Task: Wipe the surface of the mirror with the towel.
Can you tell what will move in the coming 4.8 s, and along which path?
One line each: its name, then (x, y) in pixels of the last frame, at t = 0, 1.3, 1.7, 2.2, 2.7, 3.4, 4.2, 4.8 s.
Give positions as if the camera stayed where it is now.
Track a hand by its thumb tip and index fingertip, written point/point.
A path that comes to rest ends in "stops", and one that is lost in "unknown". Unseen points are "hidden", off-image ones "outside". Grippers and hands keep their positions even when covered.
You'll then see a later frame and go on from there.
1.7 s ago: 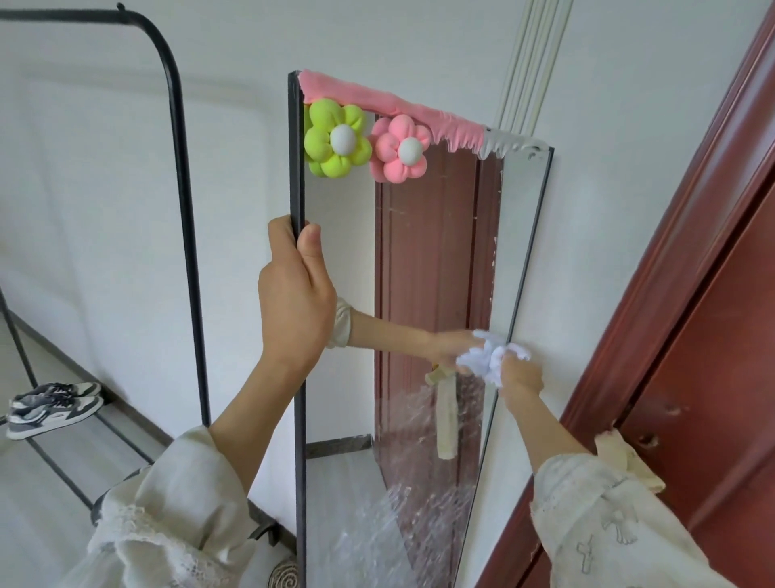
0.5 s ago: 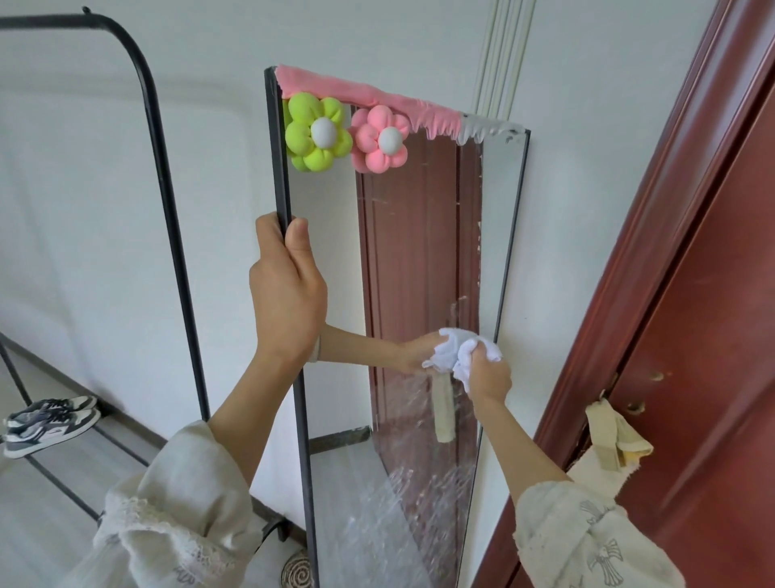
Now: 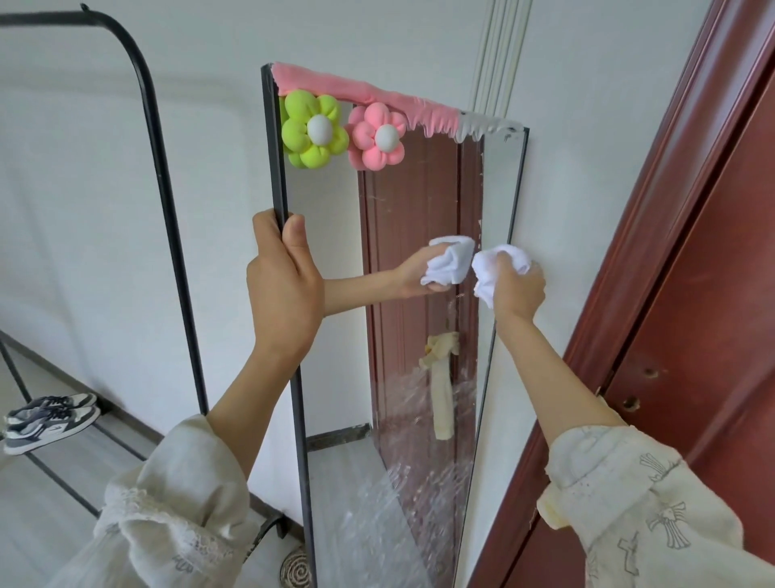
white towel: (496, 270) (471, 315) (501, 233) (465, 323) (501, 207) (436, 343) (461, 349) (475, 360)
right hand: (508, 256)/(512, 263) (481, 331)/(473, 308) (493, 242)/(500, 227) (453, 333)/(457, 320) (495, 205)/(492, 199) (437, 346)/(433, 324) (461, 355)/(462, 336) (474, 351)/(482, 361)

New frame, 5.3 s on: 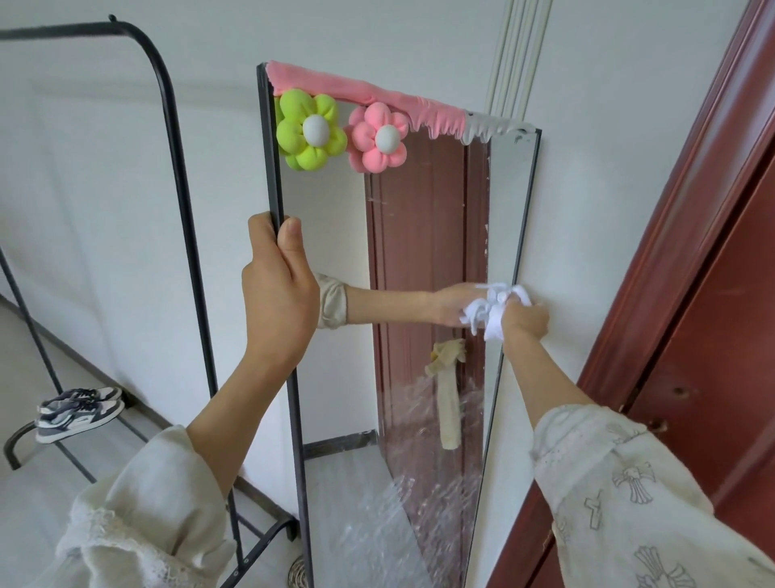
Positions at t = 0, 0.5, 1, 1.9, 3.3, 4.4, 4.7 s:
white towel: (503, 309) (502, 301) (452, 273) (330, 406) (351, 405) (391, 468) (428, 376)
left hand: (285, 222)/(290, 241) (284, 226)/(293, 244) (273, 225)/(280, 246) (295, 324)/(316, 350) (297, 326)/(296, 363) (292, 326)/(296, 357) (291, 324)/(305, 344)
right hand: (514, 297)/(525, 305) (497, 293)/(503, 292) (443, 274)/(451, 259) (334, 405)/(313, 383) (346, 420)/(333, 391) (389, 474)/(379, 460) (424, 383)/(416, 361)

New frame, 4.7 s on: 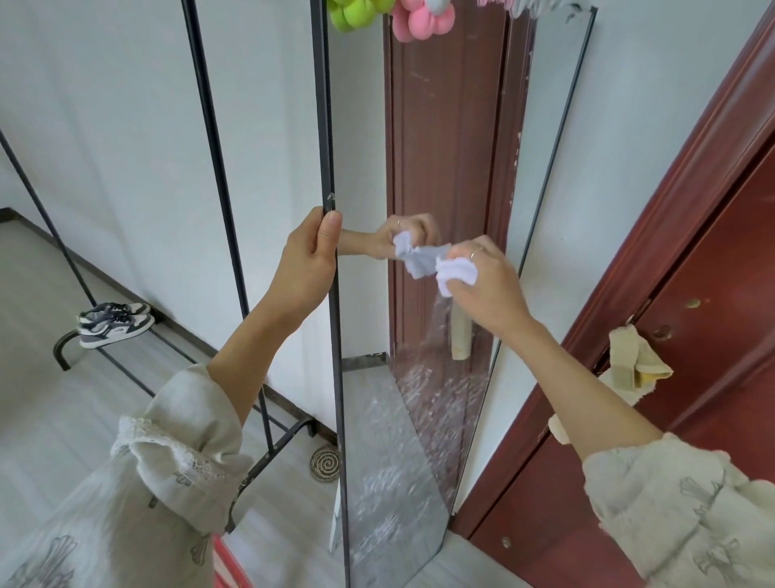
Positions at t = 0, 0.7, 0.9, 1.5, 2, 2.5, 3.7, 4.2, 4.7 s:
white towel: (455, 272) (449, 342) (480, 265) (468, 325) (468, 337) (498, 255) (503, 309) (492, 344) (479, 378)
left hand: (334, 206)/(343, 233) (340, 261)/(345, 276) (339, 270)/(344, 281) stops
right hand: (451, 278)/(445, 258) (442, 348)/(440, 337) (481, 276)/(479, 255) (469, 332)/(467, 316) (474, 341)/(468, 327) (502, 267)/(505, 245) (510, 306)/(515, 299) (498, 329)/(498, 325) (478, 364)/(477, 362)

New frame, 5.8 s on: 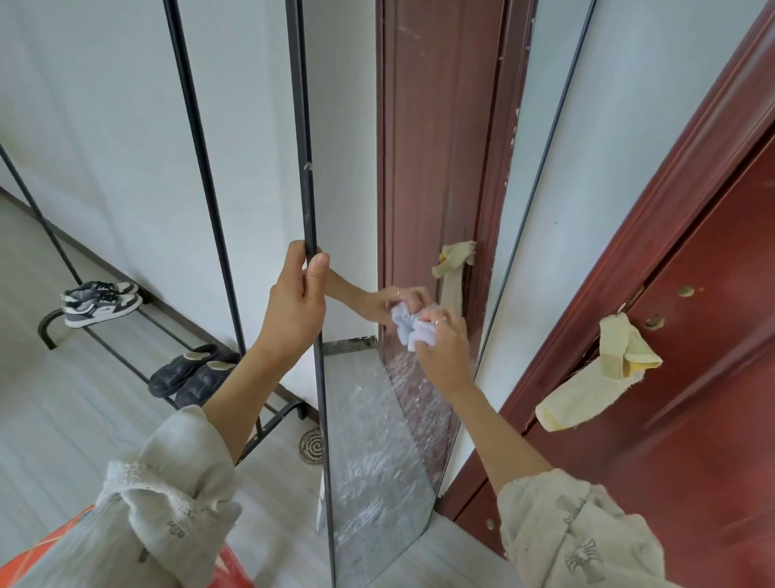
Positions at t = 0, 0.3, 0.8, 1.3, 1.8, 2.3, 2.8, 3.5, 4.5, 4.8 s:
white towel: (423, 332) (421, 376) (418, 377) (416, 316) (415, 373) (372, 378) (367, 329) (340, 323) (434, 314) (435, 332)
left hand: (320, 249)/(323, 259) (322, 250)/(323, 260) (320, 250)/(321, 260) (320, 250)/(323, 258) (318, 248)/(320, 255) (318, 248)/(320, 261) (320, 250)/(321, 265) (323, 252)/(318, 277) (324, 305)/(327, 327) (330, 305)/(334, 318)
right hand: (423, 339)/(421, 320) (422, 379)/(416, 368) (420, 381)/(417, 366) (413, 324)/(411, 307) (410, 377)/(402, 363) (375, 387)/(366, 369) (355, 322)/(356, 305) (339, 317)/(335, 296) (436, 310)/(442, 293) (431, 334)/(434, 323)

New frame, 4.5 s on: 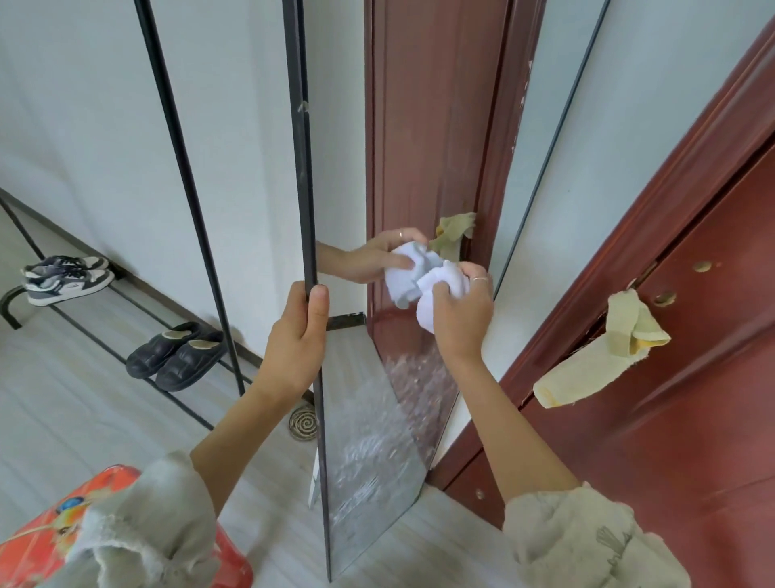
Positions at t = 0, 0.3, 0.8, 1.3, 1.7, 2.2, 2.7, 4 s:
white towel: (441, 292) (440, 311) (462, 304) (492, 312) (519, 291) (402, 347) (469, 256) (429, 404)
left hand: (322, 284)/(325, 308) (330, 283)/(334, 298) (334, 289)/(332, 307) (334, 288)/(333, 304) (333, 288)/(331, 307) (335, 292)/(336, 299) (332, 291)/(333, 303) (385, 400)/(403, 380)
right hand: (444, 287)/(450, 269) (436, 313)/(438, 301) (465, 295)/(467, 277) (508, 303)/(510, 306) (521, 299)/(536, 291) (392, 354)/(389, 334) (461, 265)/(469, 240) (458, 382)/(448, 375)

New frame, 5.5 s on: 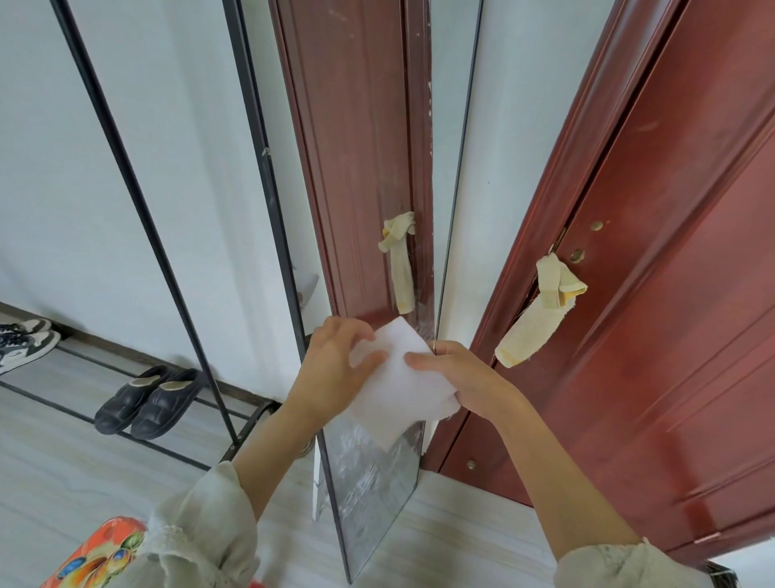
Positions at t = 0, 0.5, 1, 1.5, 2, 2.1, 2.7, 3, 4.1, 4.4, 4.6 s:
white towel: (400, 382) (397, 378) (394, 381) (412, 338) (437, 206) (436, 186) (423, 61) (379, 73) (450, 235) (442, 249) (397, 299)
left hand: (384, 350)/(375, 336) (389, 372)/(387, 377) (382, 374)/(373, 360) (346, 331)/(365, 337) (266, 134)/(271, 132) (274, 126)/(280, 159) (278, 134)/(282, 168) (275, 135)/(272, 170) (312, 247)/(316, 251) (313, 250)/(313, 264) (320, 250)/(313, 266)
right hand: (400, 357)/(398, 367) (422, 340)/(425, 331) (372, 392)/(394, 364) (412, 334)/(406, 326) (441, 199)/(452, 196) (432, 180)/(435, 180) (417, 69)/(427, 54) (368, 81)/(375, 68) (447, 237)/(452, 232) (436, 251)/(445, 237) (390, 303)/(395, 294)

